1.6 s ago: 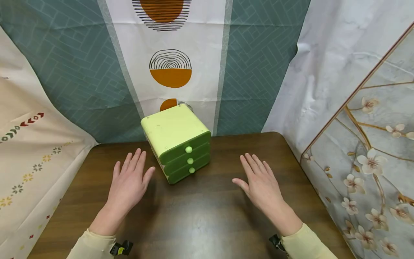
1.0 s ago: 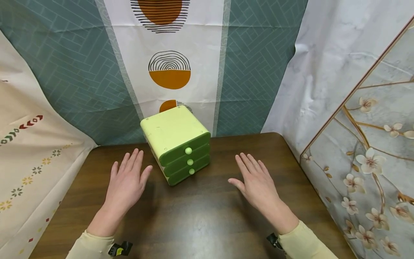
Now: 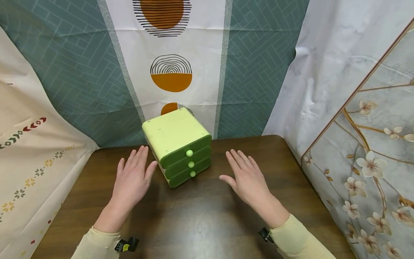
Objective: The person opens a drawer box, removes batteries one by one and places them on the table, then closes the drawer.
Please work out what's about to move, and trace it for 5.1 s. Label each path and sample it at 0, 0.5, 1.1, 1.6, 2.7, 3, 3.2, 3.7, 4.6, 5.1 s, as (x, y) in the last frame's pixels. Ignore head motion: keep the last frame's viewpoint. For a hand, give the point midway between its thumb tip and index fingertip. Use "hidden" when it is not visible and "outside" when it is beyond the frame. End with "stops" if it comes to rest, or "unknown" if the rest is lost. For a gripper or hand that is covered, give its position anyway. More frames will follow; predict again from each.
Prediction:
right hand: (222, 165) (212, 160) (207, 152) (203, 147) (199, 143) (199, 144) (199, 145) (200, 146) (201, 150) (204, 152)

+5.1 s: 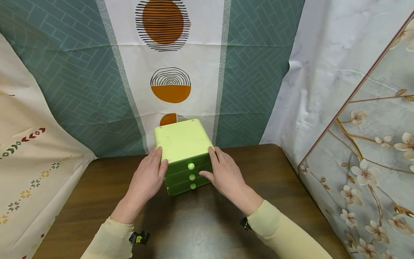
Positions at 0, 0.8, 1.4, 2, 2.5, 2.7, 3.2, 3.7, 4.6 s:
light green three-drawer box: (184, 156) (191, 155) (195, 154) (198, 152) (201, 150) stops
dark green drawer with round knob: (190, 165) (195, 163) (199, 162) (200, 160) (203, 158) stops
left hand: (161, 155) (167, 151) (172, 147) unknown
right hand: (203, 161) (208, 162) (212, 161) (214, 160) (217, 158) (217, 157) (218, 157) (218, 156) (214, 159)

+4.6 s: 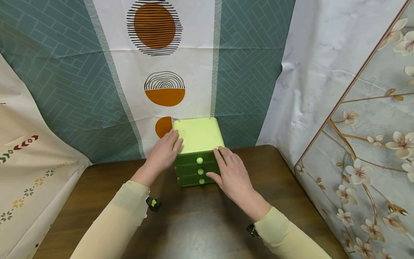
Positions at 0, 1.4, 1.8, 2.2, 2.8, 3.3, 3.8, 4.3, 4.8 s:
right hand: (209, 162) (199, 171) (195, 168) (194, 166) (196, 164) (196, 163) (196, 163) (196, 165) (196, 168)

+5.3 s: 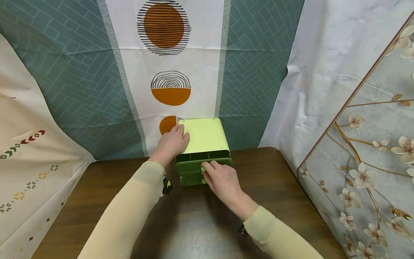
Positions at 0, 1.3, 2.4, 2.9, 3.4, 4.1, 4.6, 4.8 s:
right hand: (201, 171) (203, 179) (204, 183) (204, 184) (204, 186) (205, 187) (210, 181) (212, 176)

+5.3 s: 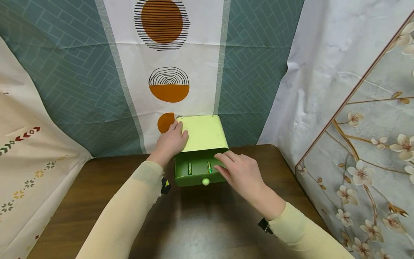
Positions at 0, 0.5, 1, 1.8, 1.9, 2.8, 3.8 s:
right hand: (213, 163) (212, 159) (210, 162) (208, 168) stops

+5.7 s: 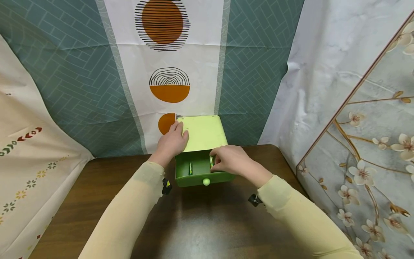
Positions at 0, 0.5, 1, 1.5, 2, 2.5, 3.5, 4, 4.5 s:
green and gold battery: (212, 162) (216, 159) (226, 155) (234, 153) (239, 152) (242, 152) (241, 153) (240, 155) (236, 158)
right hand: (209, 166) (214, 161) (224, 157) (232, 155) (237, 154) (239, 154) (240, 154) (238, 156) (235, 160)

